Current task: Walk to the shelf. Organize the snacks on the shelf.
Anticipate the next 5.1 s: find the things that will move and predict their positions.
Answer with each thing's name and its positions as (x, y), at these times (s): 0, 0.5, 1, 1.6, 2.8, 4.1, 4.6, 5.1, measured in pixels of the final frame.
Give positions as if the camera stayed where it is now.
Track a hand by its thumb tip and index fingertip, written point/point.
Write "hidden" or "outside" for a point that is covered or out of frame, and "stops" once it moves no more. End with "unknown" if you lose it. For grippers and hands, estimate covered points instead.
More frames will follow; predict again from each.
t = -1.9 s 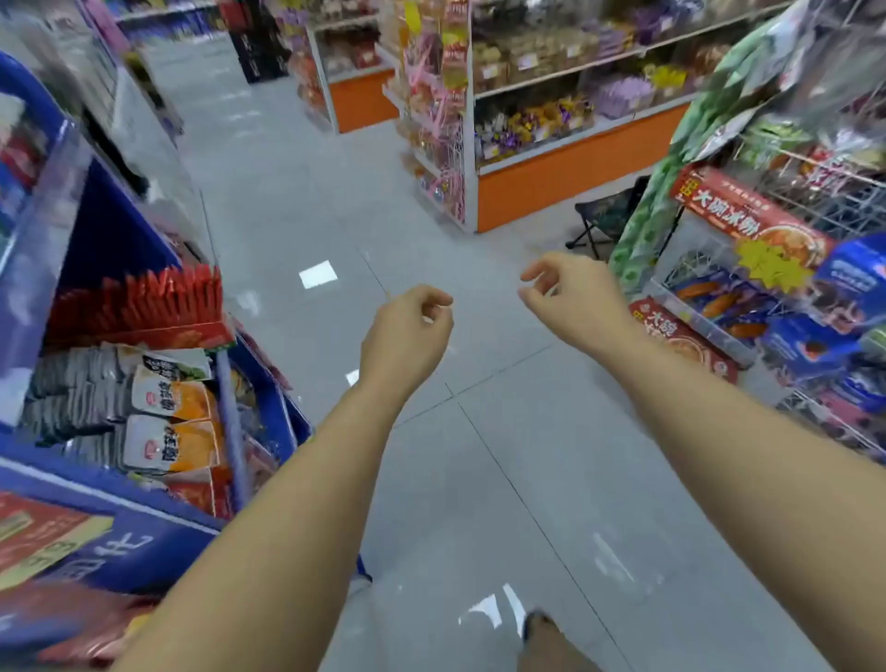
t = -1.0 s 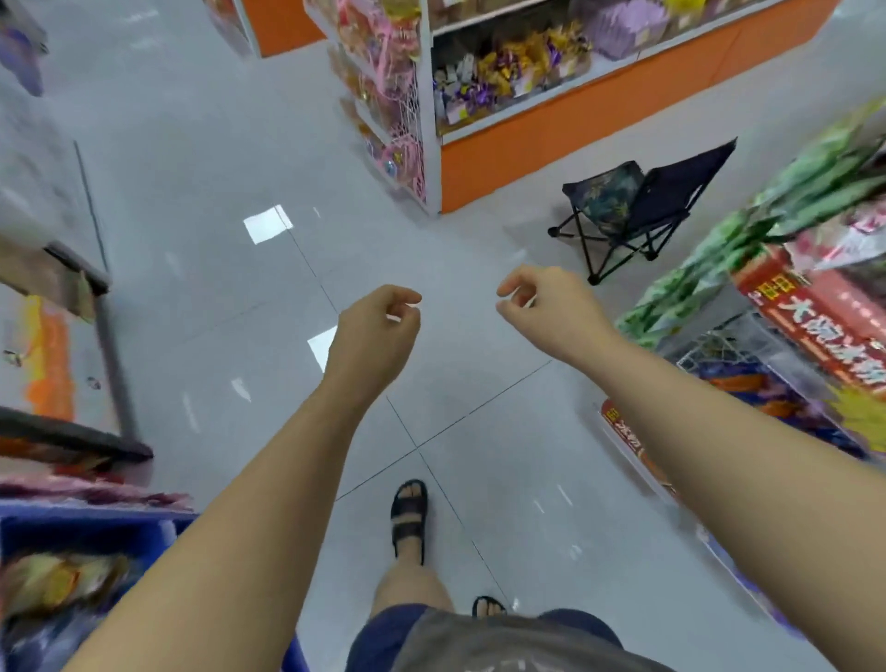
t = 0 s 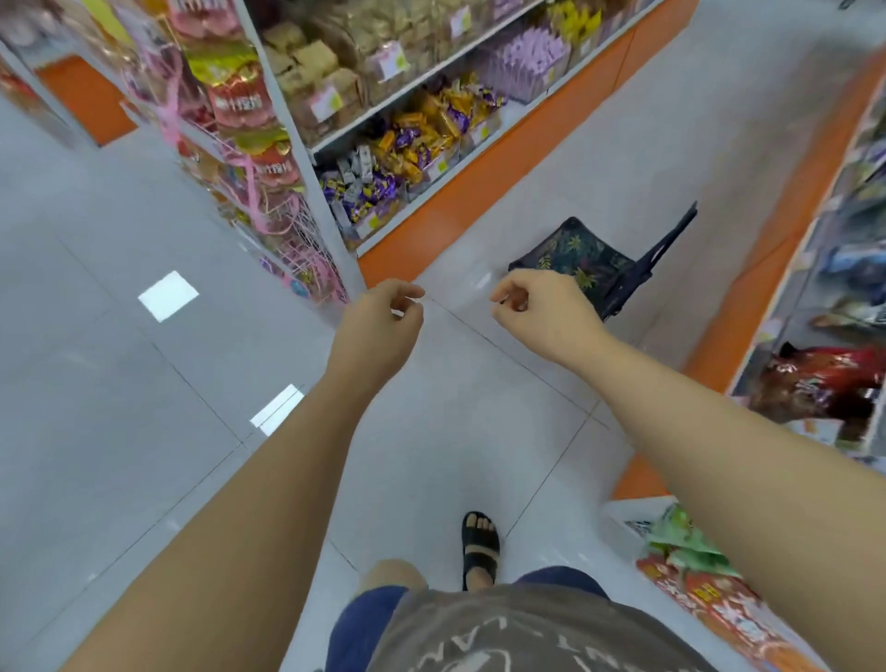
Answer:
purple snack packet: hidden hidden hidden hidden hidden (438, 124) (420, 152) (425, 129)
left hand: (412, 296)/(422, 286) (412, 140)/(418, 137) (446, 56)/(454, 58) outside (474, 34)/(472, 37) (447, 145)/(443, 141) (410, 145)/(405, 141) (420, 135)/(413, 132)
right hand: (498, 302)/(493, 298) (476, 145)/(470, 144) (496, 63)/(494, 59) (522, 1)/outside (499, 14)/(493, 22) (463, 127)/(452, 119) (424, 159)/(400, 147) (429, 130)/(427, 124)

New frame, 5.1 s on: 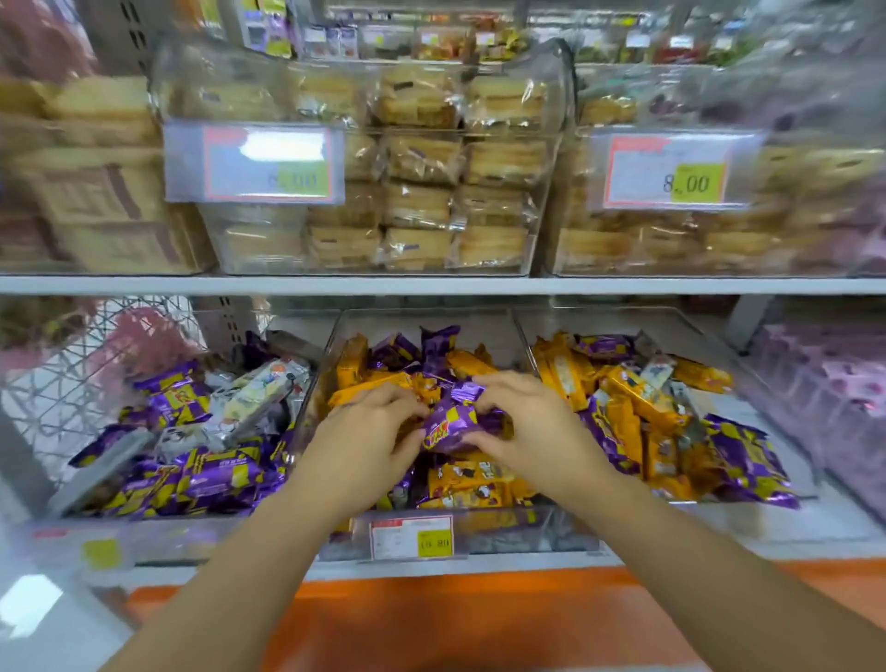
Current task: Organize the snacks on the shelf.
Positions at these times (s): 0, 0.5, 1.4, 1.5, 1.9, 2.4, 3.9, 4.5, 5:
purple snack packet: (453, 418) (630, 354) (651, 350) stops
purple and yellow snack packet: (748, 460) (748, 460) (704, 441) (692, 431) (693, 410) (711, 418) stops
orange snack bar: hidden hidden (626, 431) (626, 431) (626, 431) (626, 431) (654, 387) (388, 407) (372, 399)
orange snack bar: hidden hidden (635, 387) (635, 387) (635, 387) (635, 387) (706, 387) (482, 349) (485, 375)
left hand: (427, 424)/(430, 405) (549, 390)/(558, 362) (568, 408)/(581, 400) (571, 412)/(584, 404) (574, 411)/(589, 403) (576, 415)/(586, 406) (676, 402)/(684, 360) (399, 430)/(404, 384) (366, 476)/(370, 417)
right hand: (462, 429)/(474, 410) (629, 360)/(648, 355) (705, 447)/(687, 401) (692, 431)/(675, 397) (686, 409)/(674, 389) (640, 462)/(620, 380) (688, 405)/(687, 376) (474, 403)/(474, 401) (426, 428)/(406, 410)

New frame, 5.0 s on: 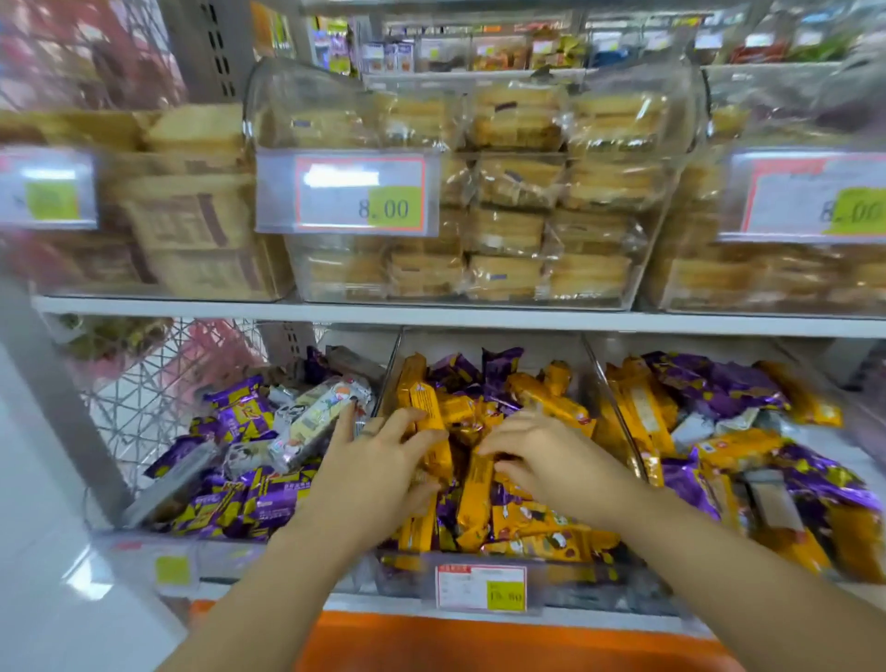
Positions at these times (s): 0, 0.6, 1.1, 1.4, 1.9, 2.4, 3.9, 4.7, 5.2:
orange snack bar: (429, 427) (413, 417) hidden hidden hidden hidden hidden hidden hidden
purple snack packet: hidden hidden (535, 401) (681, 409) (687, 424) stops
purple and yellow snack packet: hidden hidden hidden hidden (407, 527) (407, 527) (409, 508) (429, 491) (695, 439)
left hand: (423, 511)/(428, 448) (424, 503)/(421, 484) (456, 511)/(446, 439) (475, 487)/(445, 427) (405, 485)/(409, 485) (379, 486)/(392, 478) (383, 478)/(393, 473) (391, 470)/(410, 454) (581, 457)/(603, 429)
right hand: (489, 464)/(468, 443) (437, 495)/(436, 440) (549, 419)/(549, 402) (694, 437)/(685, 412) (439, 511)/(414, 498) (403, 548)/(411, 476) (404, 511)/(399, 458) (425, 517)/(415, 473) (709, 485)/(712, 430)

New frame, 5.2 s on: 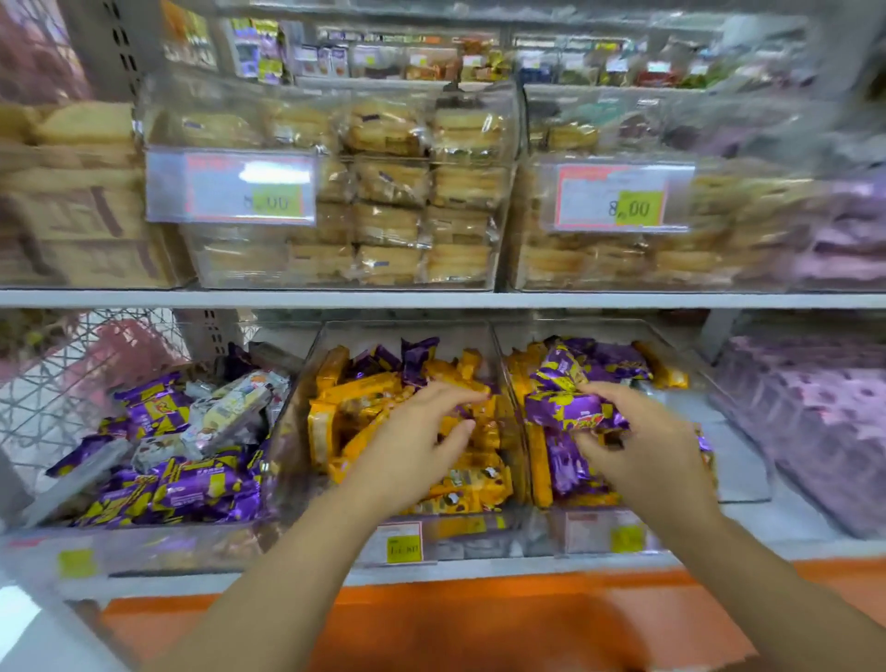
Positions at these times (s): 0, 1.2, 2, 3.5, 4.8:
purple and yellow snack packet: (568, 399) (643, 422) (643, 422) (643, 422) hidden
purple snack packet: hidden (431, 485) (431, 485) (365, 460) (624, 382)
purple and yellow snack packet: hidden (477, 486) (477, 486) (449, 488) (653, 423)
left hand: (473, 419)/(492, 394) (350, 467)/(402, 465) (407, 496)/(433, 467) (383, 471)/(384, 398) (627, 404)/(632, 365)
right hand: (578, 436)/(577, 389) (499, 467)/(492, 452) (499, 468)/(490, 453) (470, 513)/(442, 458) (669, 404)/(679, 371)

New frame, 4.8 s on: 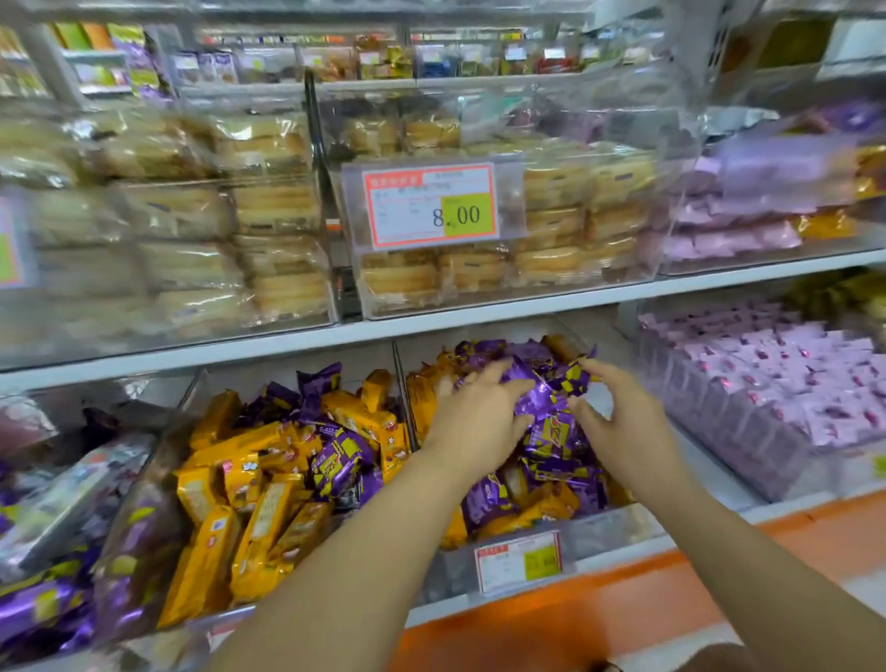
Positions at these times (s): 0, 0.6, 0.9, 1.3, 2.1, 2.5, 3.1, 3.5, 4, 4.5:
purple and yellow snack packet: (556, 427) (540, 436) (540, 436) (540, 436) hidden hidden hidden hidden hidden hidden
purple snack packet: hidden (386, 507) (387, 514) (393, 534) (456, 416) (599, 418) (586, 437) (655, 471) stops
orange snack bar: hidden hidden hidden hidden hidden hidden hidden hidden (259, 474) (312, 483)
left hand: (528, 411)/(531, 368) (363, 480)/(365, 432) (377, 514)/(373, 446) (378, 561)/(387, 485) (430, 444)/(444, 364) (526, 493)/(544, 438) (495, 471)/(515, 433) (233, 477)/(251, 450) (174, 479)/(197, 443) (178, 483)/(201, 453)
right hand: (569, 404)/(576, 368) (406, 449)/(390, 431) (401, 452)/(386, 439) (402, 452)/(383, 442) (443, 446)/(444, 394) (600, 442)/(620, 404) (565, 451)/(560, 436) (307, 460)/(297, 426) (232, 510)/(232, 449) (290, 518)/(308, 450)

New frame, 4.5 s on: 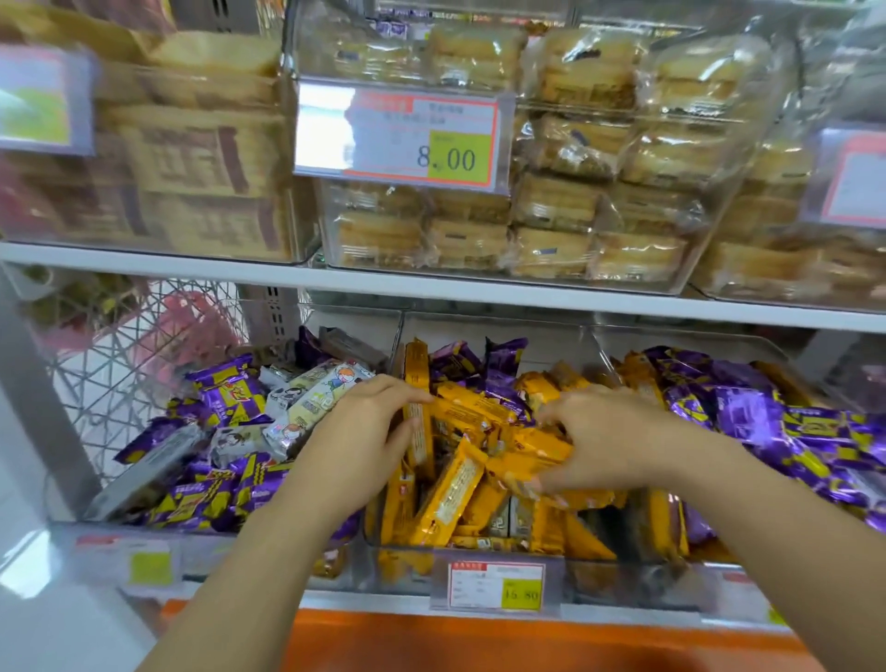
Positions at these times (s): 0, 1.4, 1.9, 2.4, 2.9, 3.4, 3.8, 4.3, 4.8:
purple and yellow snack packet: (455, 363) (446, 375) (453, 355) (565, 389) (819, 400) (788, 391) hidden hidden hidden
purple snack packet: hidden hidden hidden hidden (524, 402) (524, 402) (524, 402) (470, 396) (530, 390)
left hand: (416, 414)/(437, 392) (399, 391)/(421, 370) (411, 396)/(429, 374) (500, 414)/(516, 389) (664, 441)/(681, 422) (645, 430)/(666, 411) (438, 408)/(459, 389) (391, 393)/(412, 376) (445, 390)/(464, 371)
right hand: (524, 478)/(525, 416) (433, 391)/(433, 349) (465, 362)/(454, 360) (593, 393)/(584, 390) (855, 431)/(854, 427) (772, 441)/(757, 397) (555, 396)/(534, 378) (477, 419)/(473, 392) (531, 399)/(528, 365)

